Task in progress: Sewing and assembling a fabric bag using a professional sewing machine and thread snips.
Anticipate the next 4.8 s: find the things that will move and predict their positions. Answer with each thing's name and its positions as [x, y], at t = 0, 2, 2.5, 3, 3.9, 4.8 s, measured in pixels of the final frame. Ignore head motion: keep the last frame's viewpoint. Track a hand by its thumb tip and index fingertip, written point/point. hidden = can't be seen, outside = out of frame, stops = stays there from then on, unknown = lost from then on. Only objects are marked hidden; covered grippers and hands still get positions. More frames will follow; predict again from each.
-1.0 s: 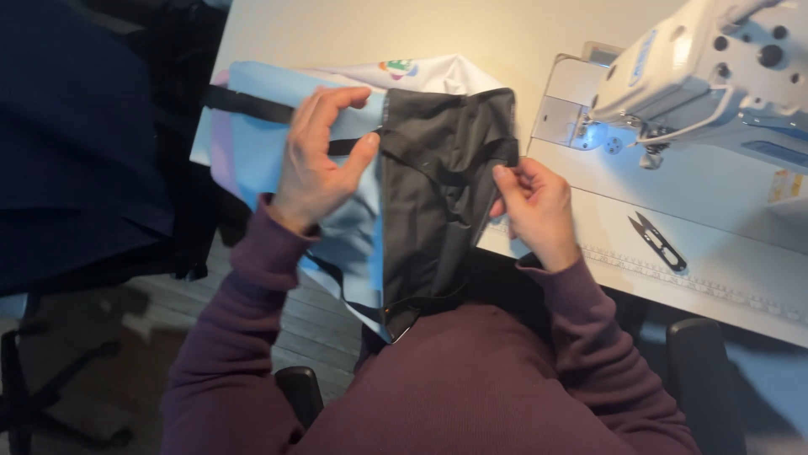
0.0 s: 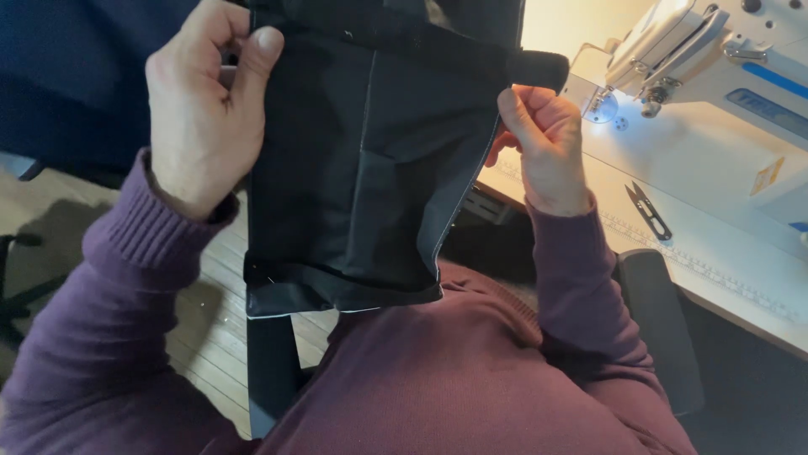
black, pink and blue fabric bag: [379, 145] [254, 187] [300, 202] [341, 243] [343, 278] [349, 270]
right hand: [509, 99]/[495, 104] [382, 217]/[347, 215] [354, 188]/[356, 190] [315, 198]/[307, 193] [312, 136]/[269, 90] [322, 132]/[316, 115]

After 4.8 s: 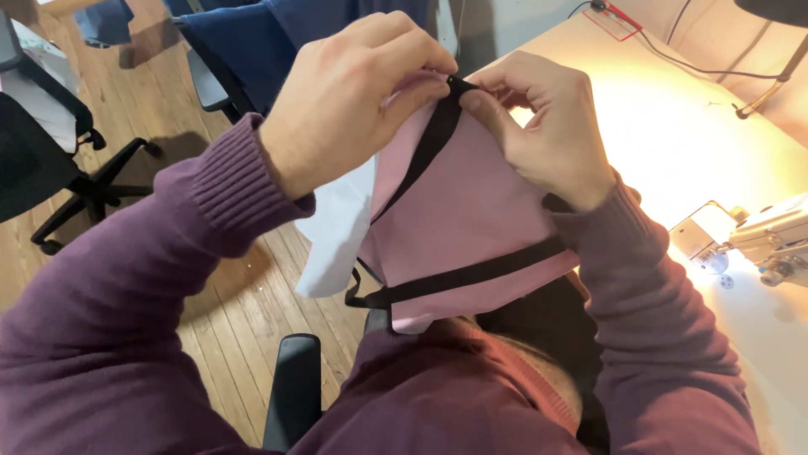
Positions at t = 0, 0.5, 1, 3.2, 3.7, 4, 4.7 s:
black, pink and blue fabric bag: [442, 209] [458, 215] [467, 244] outside outside outside outside
left hand: [436, 89]/[437, 74] [429, 102]/[426, 91] [455, 142]/[457, 100] outside outside outside outside
right hand: [464, 98]/[465, 84] [462, 118]/[467, 102] [469, 158]/[477, 149] outside outside outside outside

